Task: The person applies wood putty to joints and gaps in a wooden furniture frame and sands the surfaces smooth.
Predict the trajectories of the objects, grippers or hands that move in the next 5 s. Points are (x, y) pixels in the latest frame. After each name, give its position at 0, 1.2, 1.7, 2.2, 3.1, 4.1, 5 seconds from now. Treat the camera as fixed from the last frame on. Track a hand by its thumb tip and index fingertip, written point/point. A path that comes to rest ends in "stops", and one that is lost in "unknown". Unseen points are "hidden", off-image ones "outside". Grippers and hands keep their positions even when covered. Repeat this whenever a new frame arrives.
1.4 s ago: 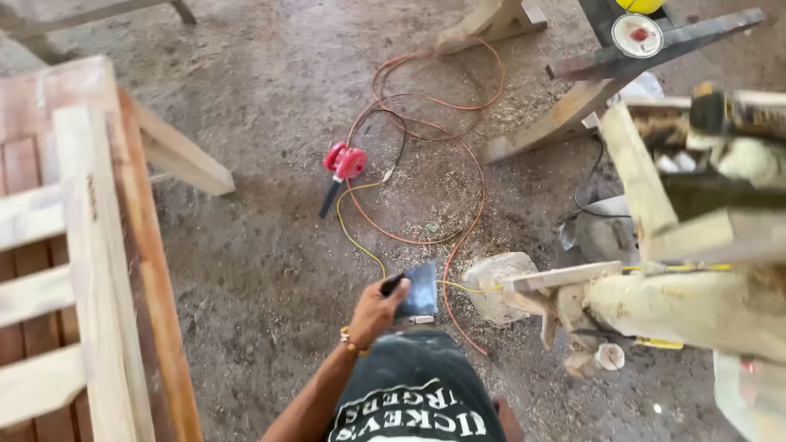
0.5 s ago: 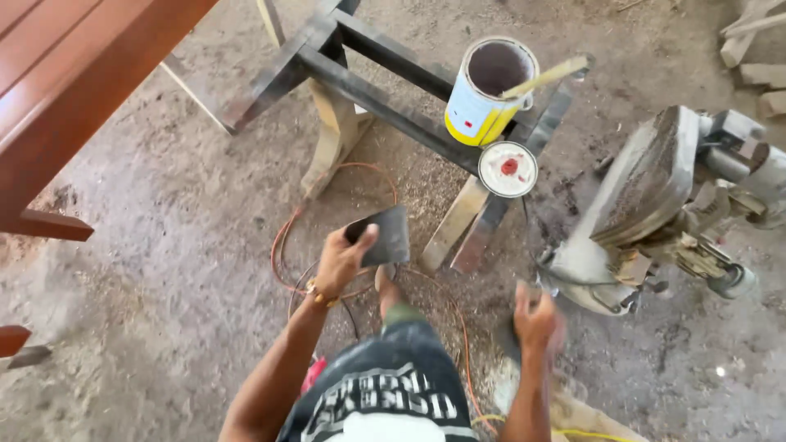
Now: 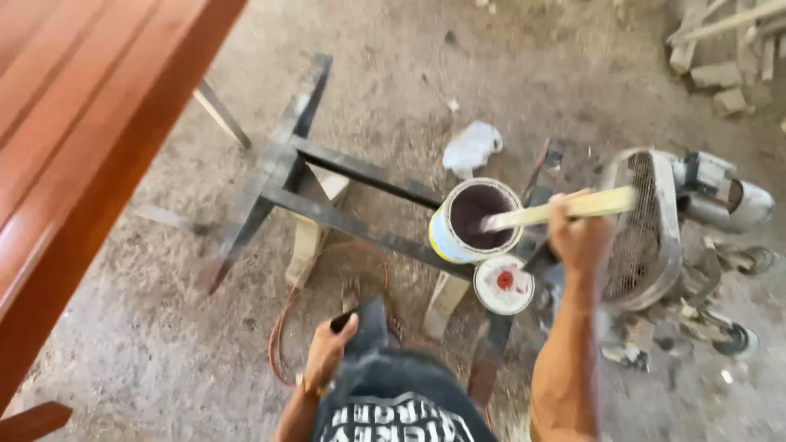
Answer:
wide metal putty scraper with black grip: (365, 325) (446, 195) (458, 201) (513, 162) (476, 185) (444, 199) (475, 312)
smaller metal putty scraper with black grip: hidden (608, 233) (550, 242) (492, 331) (507, 345) (493, 301) (465, 369)
flat wooden stirring stick: (559, 210) (609, 155) (587, 175) (537, 247) stops
left hand: (355, 318)/(355, 311) (446, 180)/(445, 176) (456, 184)/(461, 180) (483, 195)/(514, 185) (465, 159)/(490, 170) (426, 175)/(453, 184) (487, 286)/(501, 298)
right hand: (550, 200)/(559, 202) (639, 161)/(632, 166) (587, 168)/(584, 173) (523, 267)/(519, 275) (510, 362)/(525, 351) (492, 304)/(504, 290) (455, 380)/(473, 360)

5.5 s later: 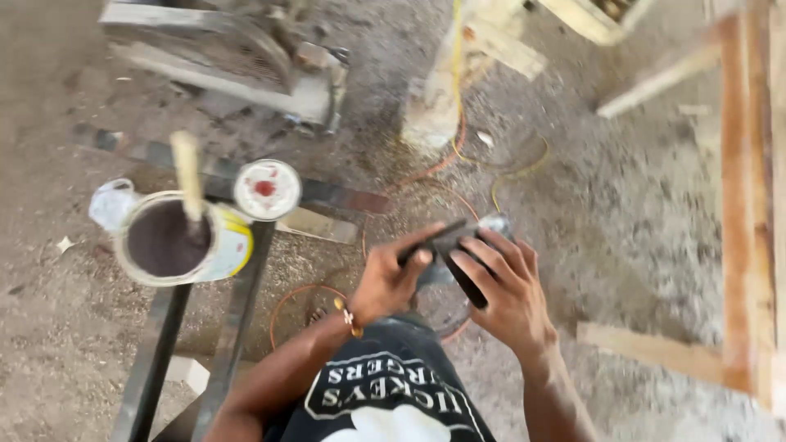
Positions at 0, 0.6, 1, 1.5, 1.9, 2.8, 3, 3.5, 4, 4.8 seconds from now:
wide metal putty scraper with black grip: (437, 243) (599, 218) (638, 212) (721, 123) (783, 70) outside outside outside outside outside
smaller metal putty scraper with black grip: (473, 264) (666, 265) (710, 240) (746, 150) outside outside outside outside outside outside
left hand: (428, 250)/(435, 227) (596, 196)/(594, 193) (646, 181)/(642, 190) (723, 100)/(718, 116) (779, 65)/outside outside outside outside outside outside
right hand: (466, 280)/(455, 252) (643, 274)/(665, 257) (691, 256)/(705, 224) (726, 166)/(752, 146) (766, 110)/(782, 78) outside outside outside outside outside

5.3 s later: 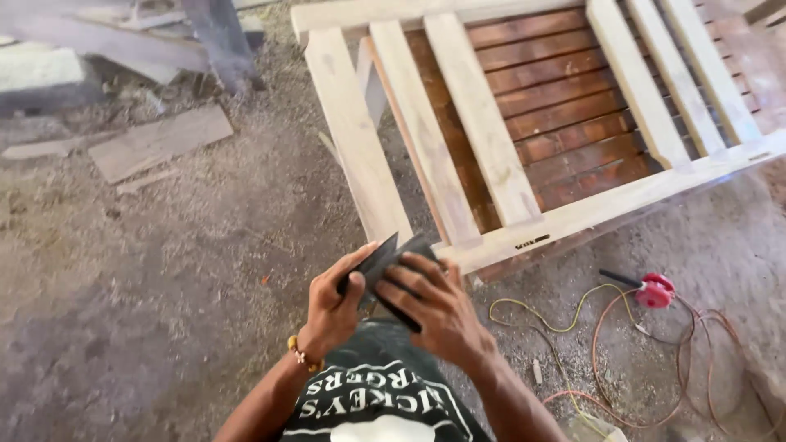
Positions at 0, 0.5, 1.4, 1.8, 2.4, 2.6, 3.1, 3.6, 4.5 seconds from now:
wide metal putty scraper with black grip: (372, 264) (320, 247) (348, 283) (349, 276) (351, 288) (353, 278) (356, 290) (367, 283) (351, 265)
smaller metal putty scraper with black grip: (409, 275) (379, 288) (393, 276) (382, 292) (420, 268) (403, 281) (414, 281) (402, 301) (387, 284)
left hand: (362, 275)/(373, 252) (281, 238)/(295, 213) (305, 263)/(331, 244) (335, 281)/(347, 254) (318, 260)/(341, 245) (332, 265)/(352, 249) (324, 265)/(349, 248) (354, 283)/(365, 258) (335, 275)/(351, 252)
right hand: (404, 315)/(382, 284) (371, 320)/(367, 296) (383, 308)/(383, 290) (372, 332)/(353, 302) (414, 294)/(411, 276) (408, 317)/(393, 293) (413, 304)/(407, 285) (386, 344)/(370, 314) (387, 314)/(374, 298)

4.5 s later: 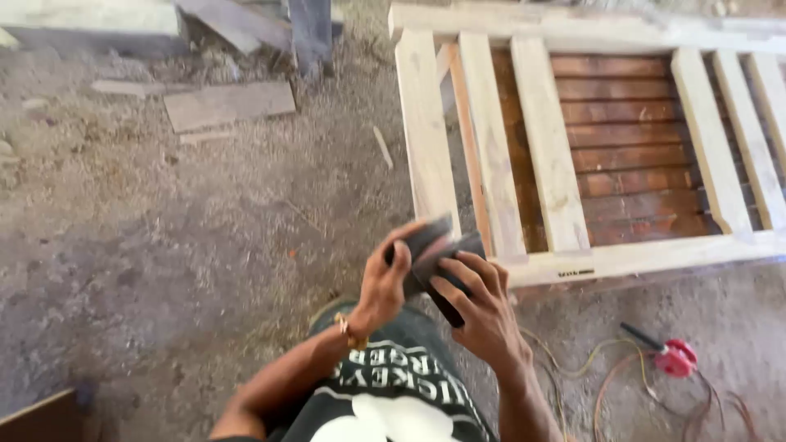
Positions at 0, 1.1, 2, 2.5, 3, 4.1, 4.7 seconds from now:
wide metal putty scraper with black grip: (421, 248) (388, 244) (349, 229) (349, 93) (385, 54) outside outside
smaller metal putty scraper with black grip: (454, 273) (431, 275) (405, 230) (381, 140) (447, 69) outside outside
left hand: (407, 253)/(422, 236) (355, 224)/(376, 210) (319, 197)/(347, 192) (335, 87)/(347, 74) (379, 15)/(399, 36) outside outside
right hand: (445, 302)/(443, 281) (424, 290)/(427, 278) (411, 245)/(405, 225) (373, 179)/(360, 138) (429, 88)/(437, 55) (362, 3)/outside outside

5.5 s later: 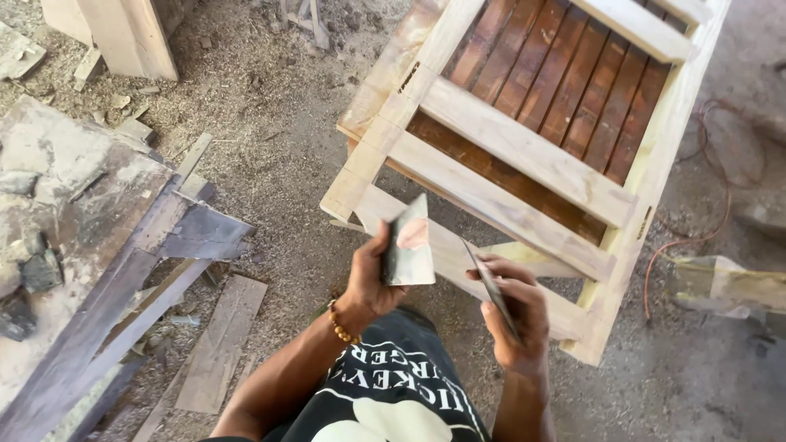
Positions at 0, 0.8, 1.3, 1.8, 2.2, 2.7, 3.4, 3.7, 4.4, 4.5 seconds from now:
wide metal putty scraper with black grip: (408, 244) (416, 280) (407, 289) (413, 274) (406, 278) (417, 285) (475, 210) (449, 151) (442, 159) (437, 157)
smaller metal putty scraper with black grip: (490, 290) (460, 291) (458, 291) (435, 296) (445, 295) (453, 295) (505, 225) (518, 230) (462, 223) (467, 225)
left hand: (390, 226)/(415, 236) (404, 251)/(421, 250) (375, 251)/(402, 246) (403, 276)/(416, 252) (375, 249)/(399, 241) (401, 262)/(416, 256) (472, 181)/(474, 195) (436, 122)/(440, 140) (430, 137)/(437, 155) (424, 136)/(432, 152)
right hand: (476, 303)/(484, 286) (458, 334)/(439, 303) (462, 303)/(456, 285) (421, 340)/(409, 307) (439, 313)/(444, 302) (439, 327)/(430, 297) (508, 259)/(496, 224) (518, 240)/(505, 222) (482, 234)/(466, 225) (478, 237)/(464, 223)

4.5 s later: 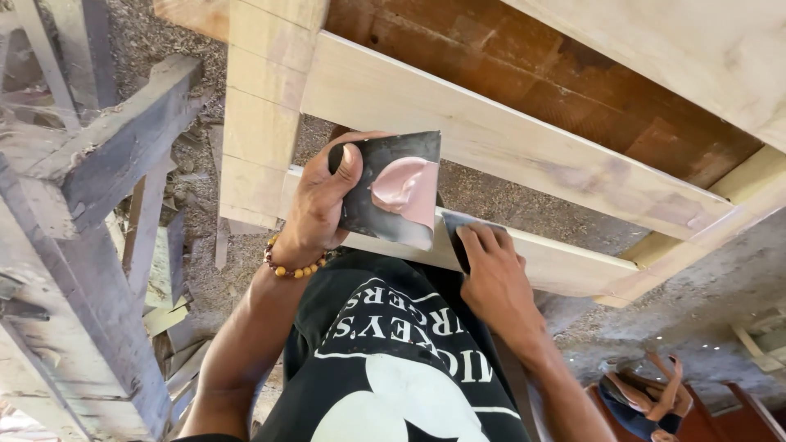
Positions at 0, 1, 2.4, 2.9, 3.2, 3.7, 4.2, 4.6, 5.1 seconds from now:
wide metal putty scraper with black grip: (389, 188) (316, 142) (319, 134) (314, 131) (316, 136) (312, 139) (315, 139) (319, 138) (324, 133)
smaller metal putty scraper with black grip: (467, 236) (466, 220) (468, 226) (468, 223) (470, 233) (464, 226) (477, 226) (462, 224) (469, 224)
left hand: (349, 147)/(388, 140) (267, 92)/(320, 97) (277, 85)/(325, 94) (271, 85)/(320, 92) (272, 89)/(323, 95) (268, 94)/(318, 99) (272, 94)/(321, 99) (279, 94)/(325, 100) (285, 90)/(327, 97)
right hand: (478, 270)/(462, 230) (491, 238)/(464, 215) (480, 232)/(463, 221) (484, 234)/(463, 220) (492, 247)/(471, 229) (479, 242)/(460, 221) (497, 239)/(473, 218) (471, 229)/(459, 222) (481, 232)/(463, 219)

